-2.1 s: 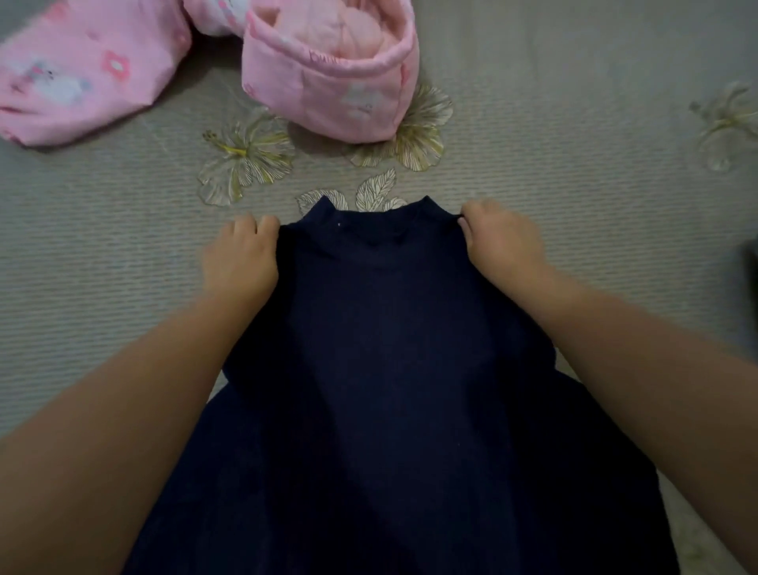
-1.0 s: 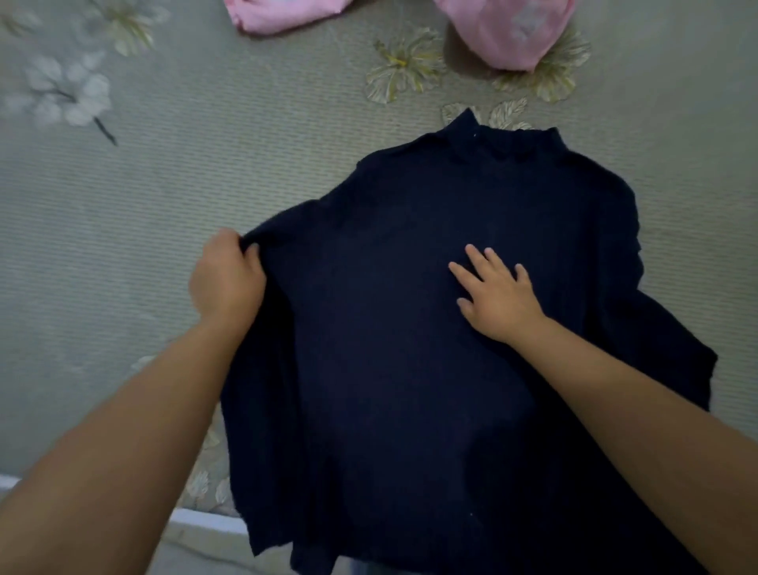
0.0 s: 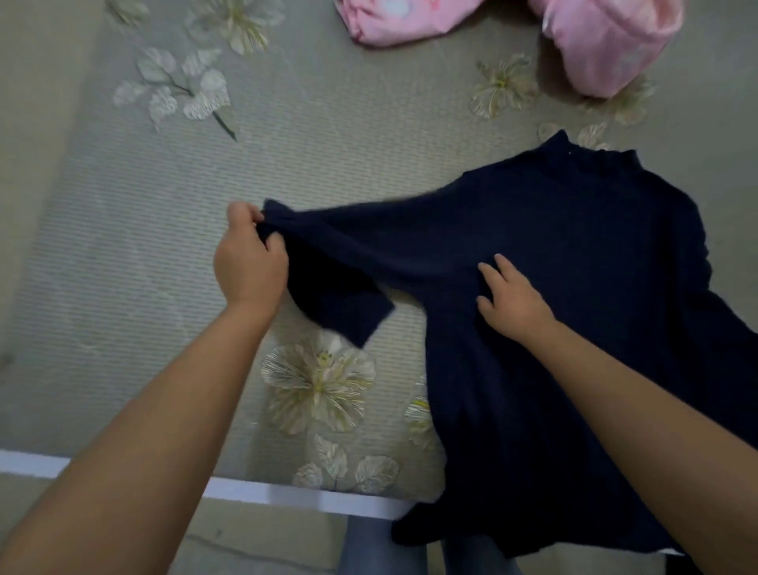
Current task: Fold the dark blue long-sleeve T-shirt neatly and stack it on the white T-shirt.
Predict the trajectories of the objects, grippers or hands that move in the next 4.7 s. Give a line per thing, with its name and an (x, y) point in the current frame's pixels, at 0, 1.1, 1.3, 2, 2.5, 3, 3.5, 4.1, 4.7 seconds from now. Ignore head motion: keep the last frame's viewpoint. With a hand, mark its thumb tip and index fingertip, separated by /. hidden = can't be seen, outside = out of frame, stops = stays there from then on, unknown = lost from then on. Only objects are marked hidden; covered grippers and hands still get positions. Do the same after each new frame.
dark blue long-sleeve T-shirt: (563, 332) (561, 338) (602, 353) (582, 345) (590, 335) (589, 328) (581, 322) (586, 313) (571, 318)
left hand: (259, 231)/(249, 217) (332, 199)/(313, 163) (569, 278)/(592, 234) (421, 302)/(413, 264) (446, 275)/(454, 251) (449, 228)/(455, 216) (460, 205)/(457, 195) (466, 171)/(462, 178) (468, 218)/(461, 201)
right hand: (475, 293)/(481, 257) (506, 322)/(509, 302) (630, 374)/(627, 359) (645, 295)/(634, 283) (660, 247)/(664, 261) (677, 253)/(675, 250) (677, 255)/(670, 251) (675, 245)/(672, 248) (659, 242)/(680, 223)

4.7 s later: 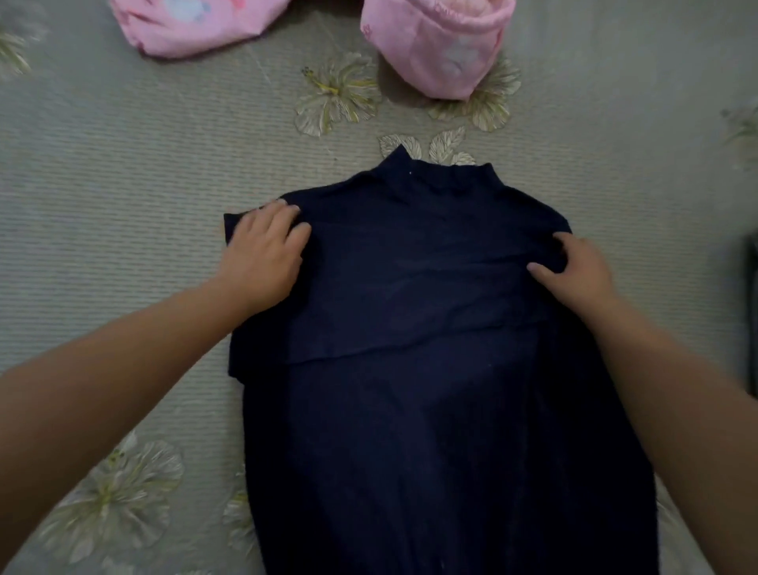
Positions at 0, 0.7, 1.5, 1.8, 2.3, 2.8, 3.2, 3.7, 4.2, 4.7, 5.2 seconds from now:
dark blue long-sleeve T-shirt: (426, 368) (433, 379) (483, 393) (481, 409) (433, 396) (423, 385) (432, 377) (442, 374) (435, 372) (432, 378) (423, 366)
left hand: (286, 262)/(283, 239) (435, 390)/(418, 334) (437, 367)/(427, 311) (393, 340)/(371, 300) (323, 334)/(306, 295) (371, 263)/(372, 266) (380, 251)/(405, 226) (308, 308)/(304, 309) (311, 272)/(306, 242) (286, 274)/(276, 228) (356, 567)/(350, 508)
right hand: (527, 264)/(554, 237) (613, 480)/(616, 481) outside (622, 313)/(599, 260) (541, 431)/(527, 405) (582, 265)/(571, 257) (590, 251)/(575, 269) (602, 254)/(601, 247) (547, 278)/(570, 243) (550, 352)/(552, 317) outside/(566, 541)

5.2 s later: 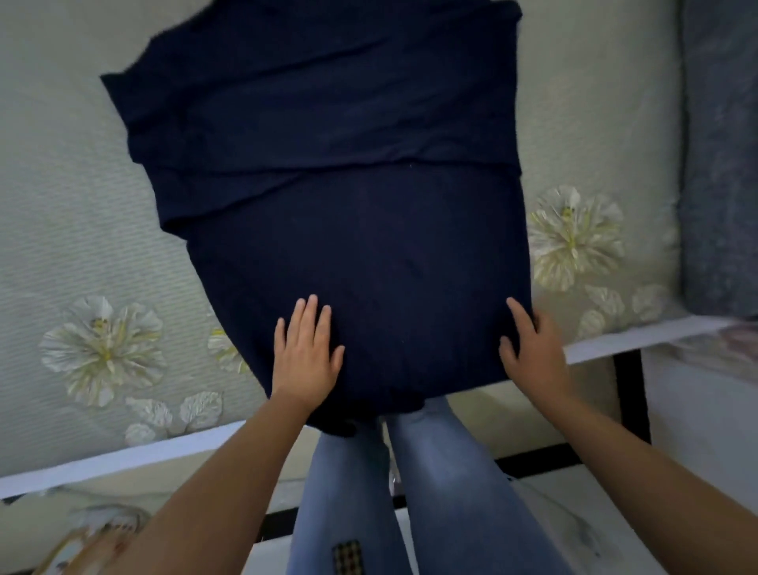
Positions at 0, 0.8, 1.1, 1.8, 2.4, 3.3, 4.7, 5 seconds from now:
dark blue long-sleeve T-shirt: (349, 184) (342, 216) (337, 223) (335, 222) (350, 266) (372, 327) (371, 217) (368, 203)
left hand: (335, 365)/(320, 325) (379, 394)/(359, 353) (352, 396)/(345, 357) (409, 419)/(386, 386) (245, 513)/(265, 458) (156, 341)/(169, 347) (216, 107)/(217, 67) (419, 138)/(437, 98)
right hand: (507, 336)/(513, 303) (534, 283)/(524, 247) (483, 308)/(436, 269) (500, 343)/(474, 316) (511, 417)/(494, 392) (566, 268)/(555, 250) (510, 83)/(518, 58) (520, 241)/(537, 232)

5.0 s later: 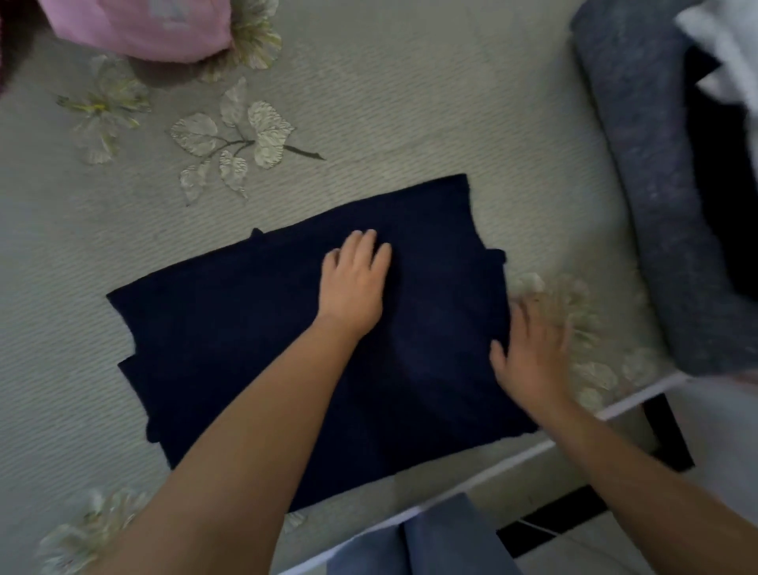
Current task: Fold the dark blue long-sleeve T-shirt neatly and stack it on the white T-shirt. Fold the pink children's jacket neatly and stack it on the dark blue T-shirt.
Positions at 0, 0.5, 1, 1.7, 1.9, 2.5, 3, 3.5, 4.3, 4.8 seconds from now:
dark blue long-sleeve T-shirt: (338, 338) (334, 357) (380, 339) (337, 344) (341, 345) (342, 336) (352, 324) (651, 100) outside outside
left hand: (372, 271)/(381, 229) (456, 266)/(490, 233) (477, 196)/(480, 187) (194, 418)/(201, 393) (193, 435)/(207, 400) (229, 415)/(279, 376) (241, 369)/(306, 316) outside outside (532, 41)/outside
right hand: (494, 343)/(511, 322) (490, 403)/(509, 408) (604, 330)/(612, 328) (351, 574)/(350, 546) outside/(334, 536) (336, 531)/(346, 454) (419, 454)/(433, 391) outside outside (703, 63)/outside

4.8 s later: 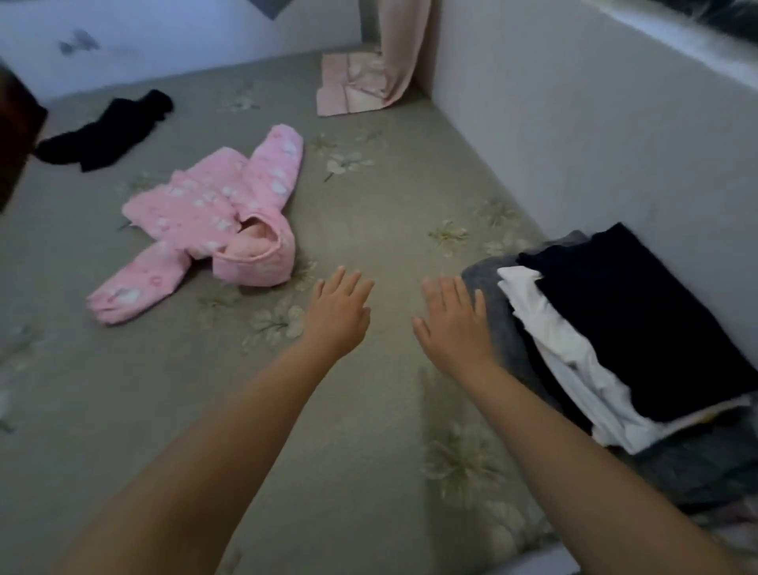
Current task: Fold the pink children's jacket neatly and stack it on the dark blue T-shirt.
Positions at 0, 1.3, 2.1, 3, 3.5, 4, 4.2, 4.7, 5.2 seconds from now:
pink hooded children's jacket: (207, 207) (179, 237) (202, 304) (274, 373) (309, 399) (332, 462) (361, 510) (323, 513) (261, 443)
left hand: (368, 302)/(370, 272) (177, 371)/(175, 372) (223, 393)/(226, 355) (301, 456)/(296, 462) (329, 418)/(328, 406) (322, 407)/(327, 385) (375, 408)/(387, 383) (322, 419)/(307, 423) (236, 424)/(228, 388)
right hand: (413, 312)/(428, 277) (226, 292)/(238, 262) (316, 437)/(331, 435) (440, 417)/(433, 398) (404, 466)/(422, 463) (405, 516)/(403, 509) (456, 548)/(451, 539) (423, 474)/(420, 464) (359, 399)/(368, 400)

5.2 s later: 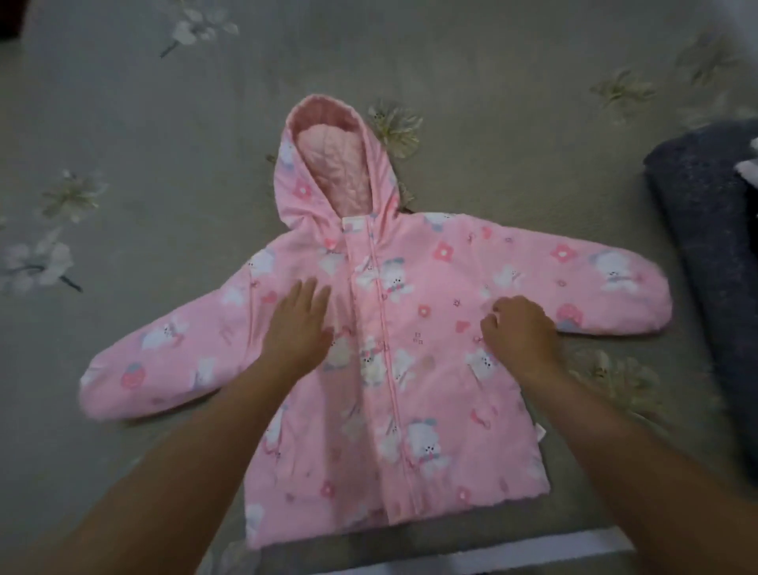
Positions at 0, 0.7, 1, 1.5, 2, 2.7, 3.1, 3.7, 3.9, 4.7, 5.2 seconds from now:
pink hooded children's jacket: (377, 350) (363, 359) (355, 359) (346, 355) (358, 344) (355, 317) (359, 351) (369, 363) (367, 366) (375, 369) (373, 356)
left hand: (331, 317)/(320, 273) (331, 398)/(328, 375) (214, 383)/(223, 396) (274, 334)/(267, 298) (317, 280)/(291, 253) (340, 294)/(308, 272) (287, 292)/(290, 277) (373, 380)/(352, 340) (368, 389)/(327, 377) (357, 483)/(341, 399) (364, 457)/(343, 375)
right hand: (495, 310)/(498, 311) (396, 337)/(393, 298) (393, 350)/(377, 314) (433, 322)/(433, 298) (414, 230)/(408, 228) (336, 163)/(324, 155) (418, 290)/(395, 306) (369, 283)/(368, 242) (367, 273)/(369, 257) (437, 419)/(418, 381) (414, 364)/(409, 363)

